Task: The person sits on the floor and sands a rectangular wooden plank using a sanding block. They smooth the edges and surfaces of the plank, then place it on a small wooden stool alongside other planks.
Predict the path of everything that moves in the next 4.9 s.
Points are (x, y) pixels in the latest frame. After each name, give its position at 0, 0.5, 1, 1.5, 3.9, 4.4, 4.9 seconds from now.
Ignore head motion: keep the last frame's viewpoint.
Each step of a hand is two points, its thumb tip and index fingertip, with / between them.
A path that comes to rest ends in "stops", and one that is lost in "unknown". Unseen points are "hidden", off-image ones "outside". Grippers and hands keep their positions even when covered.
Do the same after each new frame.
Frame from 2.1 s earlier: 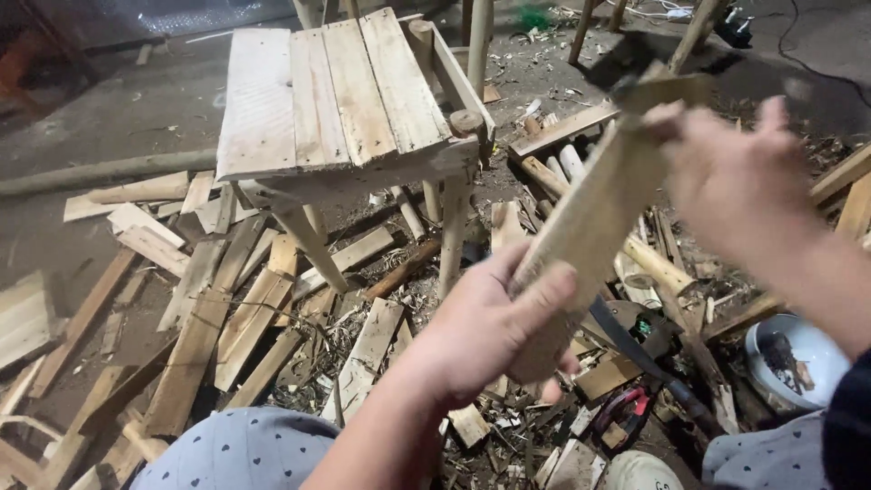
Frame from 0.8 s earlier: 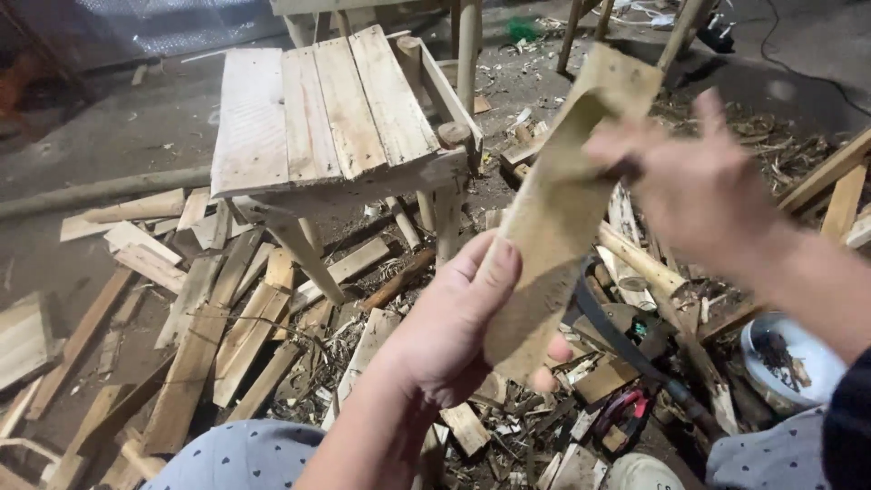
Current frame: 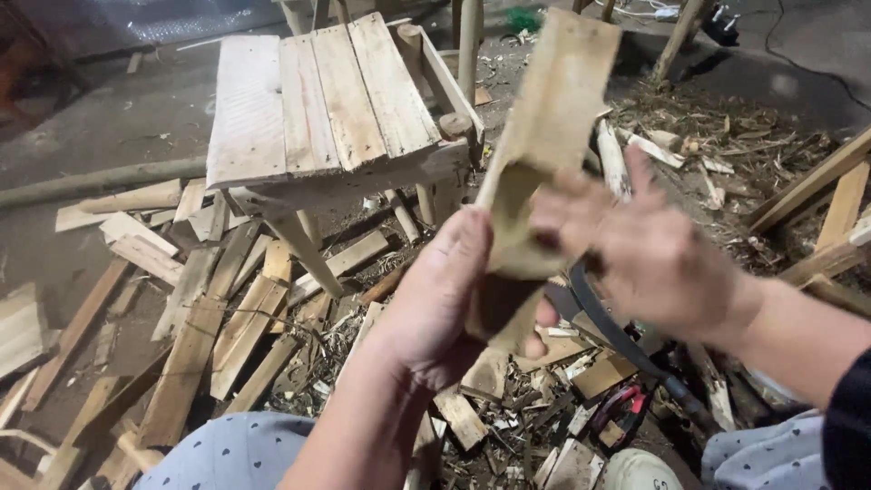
short rectangular wooden plank: (542, 177) (557, 199) (570, 205) (586, 215) (567, 236) (573, 238) (590, 228)
piece of brown sandpaper: (528, 218) (577, 140) (619, 106) (629, 105) (550, 265) (553, 270) (568, 266)
left hand: (486, 212)/(529, 224) (504, 226)/(543, 240) (517, 239)/(550, 242) (529, 242)/(570, 244) (535, 297)/(544, 280) (537, 301)/(545, 284) (550, 297)/(562, 281)
right hand: (588, 230)/(533, 221) (643, 174)/(612, 192) (656, 152)/(622, 137) (652, 154)/(627, 136) unknown

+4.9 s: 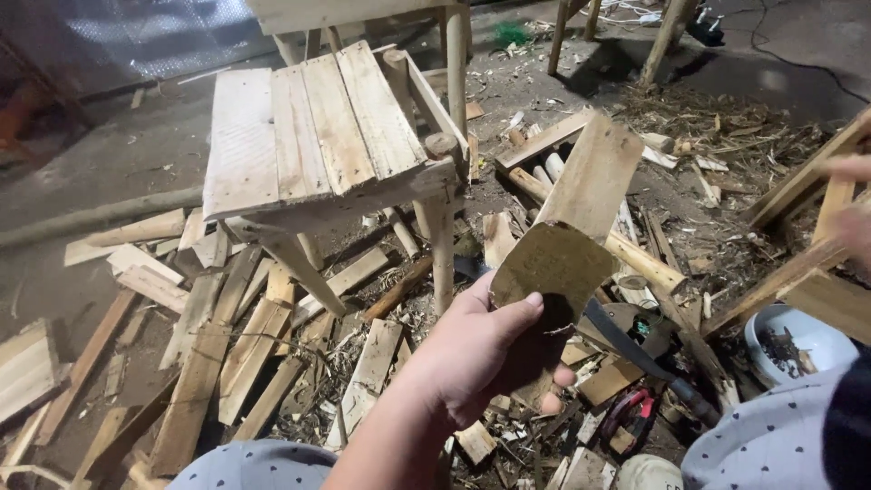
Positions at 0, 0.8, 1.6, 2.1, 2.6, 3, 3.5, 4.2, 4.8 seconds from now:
short rectangular wooden plank: (569, 234) (558, 198) (564, 235) (540, 217) (540, 236) (488, 248) (495, 251) (517, 244) (554, 205)
piece of brown sandpaper: (551, 272) (537, 233) (554, 172) (518, 230) (552, 164) (500, 218) (508, 223) (571, 148) (702, 104)
left hand: (535, 304)/(548, 287) (537, 260)/(562, 252) (533, 253)/(567, 242) (506, 240)/(551, 244) (502, 245)/(544, 251) (458, 251)/(491, 260) (468, 263)/(489, 257) (487, 270)/(510, 254) (493, 256)/(522, 251)
right hand: (811, 228)/(790, 192) (566, 295)/(528, 222) (578, 222)/(540, 207) (554, 246)/(514, 229) (577, 198)/(544, 179) (512, 242)/(487, 219) (516, 246)/(482, 219) (581, 204)/(555, 181) (704, 122)/(697, 116)

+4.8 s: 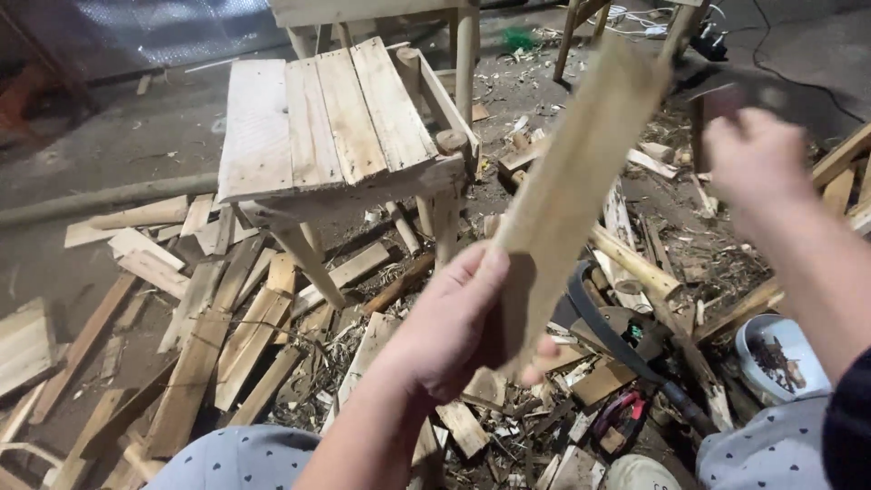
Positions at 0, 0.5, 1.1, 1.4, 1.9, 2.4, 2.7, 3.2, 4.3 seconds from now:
short rectangular wooden plank: (569, 204) (588, 150) (588, 205) (558, 204) (562, 247) (570, 245) (544, 226) (539, 226) (546, 254)
piece of brown sandpaper: (714, 116) (622, 203) (645, 211) (643, 156) (603, 141) (622, 135) (521, 236) (519, 233) (563, 175)
left hand: (507, 251)/(533, 249) (532, 260)/(526, 223) (538, 288)/(549, 252) (521, 298)/(530, 230) (522, 311)/(539, 260) (524, 325)/(549, 270) (511, 304)/(525, 261) (517, 301)/(524, 262) (521, 319)/(534, 277)
right hand: (716, 133)/(709, 128) (652, 128)/(616, 162) (629, 148)/(600, 157) (671, 138)/(663, 111) (602, 177)/(578, 157) (627, 148)/(600, 139) (540, 236)/(507, 231) (539, 232)/(507, 222) (572, 198)/(552, 186)

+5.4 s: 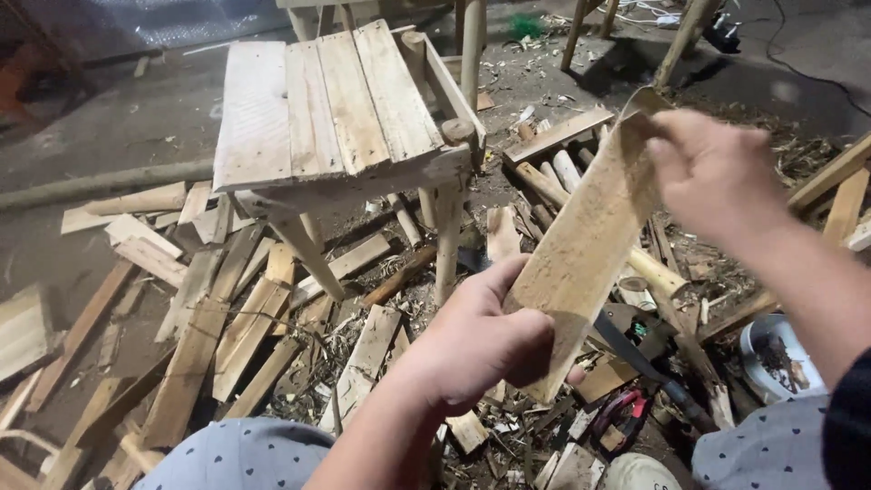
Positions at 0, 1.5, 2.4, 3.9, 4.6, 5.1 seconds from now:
short rectangular wooden plank: (585, 245) (555, 211) (532, 194) (529, 182) (555, 195) (577, 212)
piece of brown sandpaper: (642, 125) (587, 181) (525, 228) (538, 281) (573, 217) (590, 192)
left hand: (538, 332)/(560, 272) (519, 247)/(546, 223) (493, 230)/(539, 248) (487, 237)/(522, 204) (510, 239)/(555, 234) (522, 236)/(568, 248)
right hand: (655, 143)/(628, 127) (596, 201)/(586, 147) (549, 251)/(529, 229) (556, 332)/(521, 292) (576, 257)/(551, 231) (583, 229)/(565, 215)

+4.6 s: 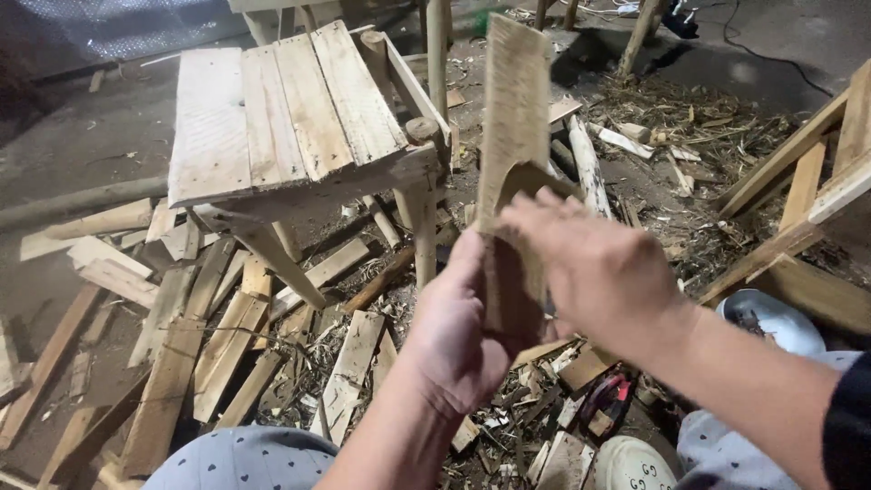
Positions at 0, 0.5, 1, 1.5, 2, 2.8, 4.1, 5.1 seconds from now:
short rectangular wooden plank: (514, 177) (538, 193) (535, 180) (537, 184) (531, 185) (591, 198) (505, 169) (641, 150)
piece of brown sandpaper: (533, 197) (551, 173) (524, 205) (516, 215) (520, 206) (690, 73) (603, 294) (626, 417)
left hand: (473, 222)/(518, 215) (486, 219)/(532, 229) (473, 218)/(524, 234) (487, 215)/(527, 231) (483, 217)/(523, 226) (519, 248)/(556, 239) (486, 249)/(489, 253) (272, 139)/(297, 162)
right hand: (539, 237)/(513, 213) (544, 209)/(526, 196) (543, 245)/(512, 222) (524, 225)/(502, 215) (535, 218)/(510, 211) (718, 109)/(706, 76) (588, 184)/(582, 192) (672, 125)/(653, 132)

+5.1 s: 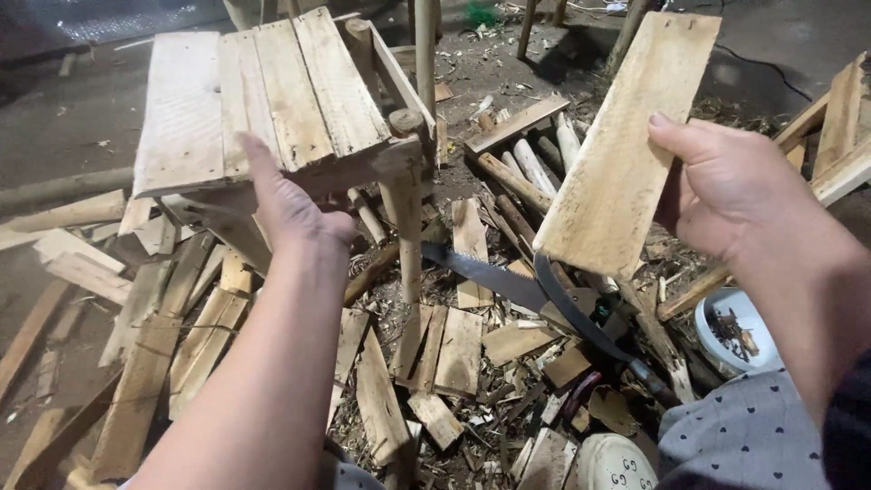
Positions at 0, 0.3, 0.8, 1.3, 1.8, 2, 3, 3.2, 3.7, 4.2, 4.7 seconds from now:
short rectangular wooden plank: (629, 147) (659, 119) (673, 112) (672, 109) (725, 109) (730, 108) (682, 130) (643, 142) (488, 164) (505, 163) (522, 211)
small slatted wooden stool: (272, 120) (245, 117) (226, 112) (191, 102) (307, 183) (299, 192) (279, 189) (281, 191) (269, 192) (295, 191) (317, 210)
left hand: (238, 133)/(271, 156) (207, 136)/(235, 134) (163, 153)/(187, 148) (63, 144)/(135, 110) (107, 174)/(166, 161) (128, 192)/(157, 191) (108, 212)/(138, 199) (112, 214)/(141, 200) (112, 214)/(166, 213) (131, 211)/(173, 213) (163, 221)/(178, 219)
right hand: (661, 122)/(641, 128) (702, 88)/(692, 97) (715, 70)/(704, 85) (727, 72)/(717, 80) (797, 59)/(782, 69) (793, 58)/(807, 89) (756, 74)/(743, 70) (680, 85)/(639, 89) (488, 113)/(465, 138) (506, 114)/(478, 131) (536, 169)/(501, 174)

